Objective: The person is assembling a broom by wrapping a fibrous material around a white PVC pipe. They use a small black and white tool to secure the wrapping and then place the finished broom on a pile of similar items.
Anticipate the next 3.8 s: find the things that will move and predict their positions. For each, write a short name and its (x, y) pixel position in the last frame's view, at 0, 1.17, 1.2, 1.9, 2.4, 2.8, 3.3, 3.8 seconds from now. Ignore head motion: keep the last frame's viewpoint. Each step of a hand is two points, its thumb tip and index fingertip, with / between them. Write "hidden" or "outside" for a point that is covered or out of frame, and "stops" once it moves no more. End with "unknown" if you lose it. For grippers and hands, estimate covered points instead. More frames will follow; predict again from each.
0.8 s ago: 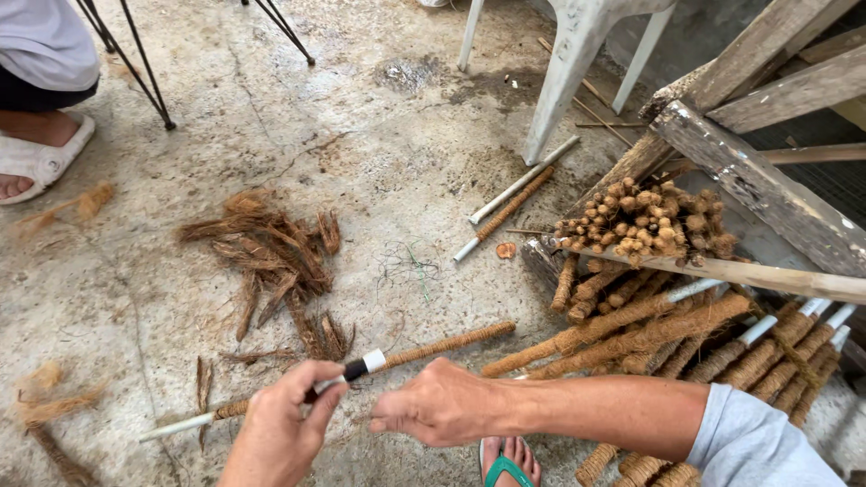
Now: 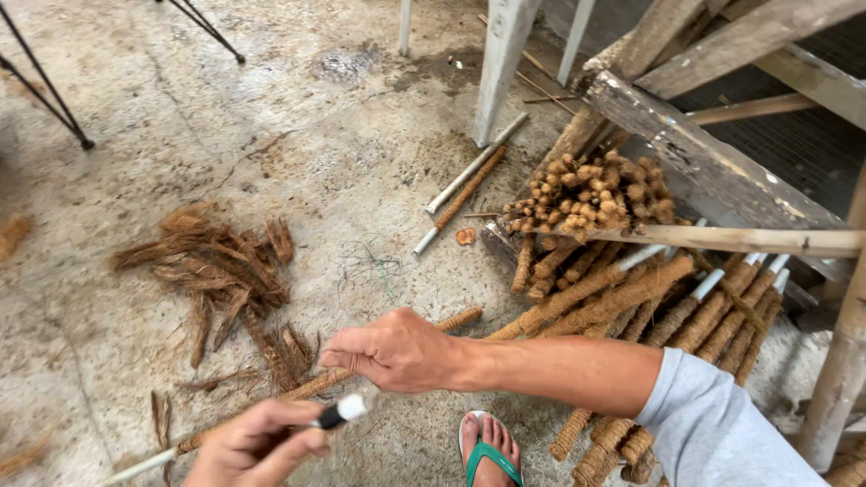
small white tube wound with black thread: (332, 417) (302, 372) (314, 381) (322, 389) (303, 367) (310, 377) stops
left hand: (315, 429)/(320, 412) (301, 403)/(303, 389) (304, 406)/(305, 393) (314, 402)/(320, 395) (292, 389)/(294, 380) (295, 398)/(299, 383) (294, 403)/(294, 389) (301, 404)/(304, 385)
right hand: (339, 379)/(335, 379) (337, 403)/(340, 404) (334, 401)/(338, 403) (345, 387)/(346, 394) (363, 328)/(350, 327) (324, 399)/(285, 338) (320, 406)/(323, 400) (331, 413)/(342, 406)

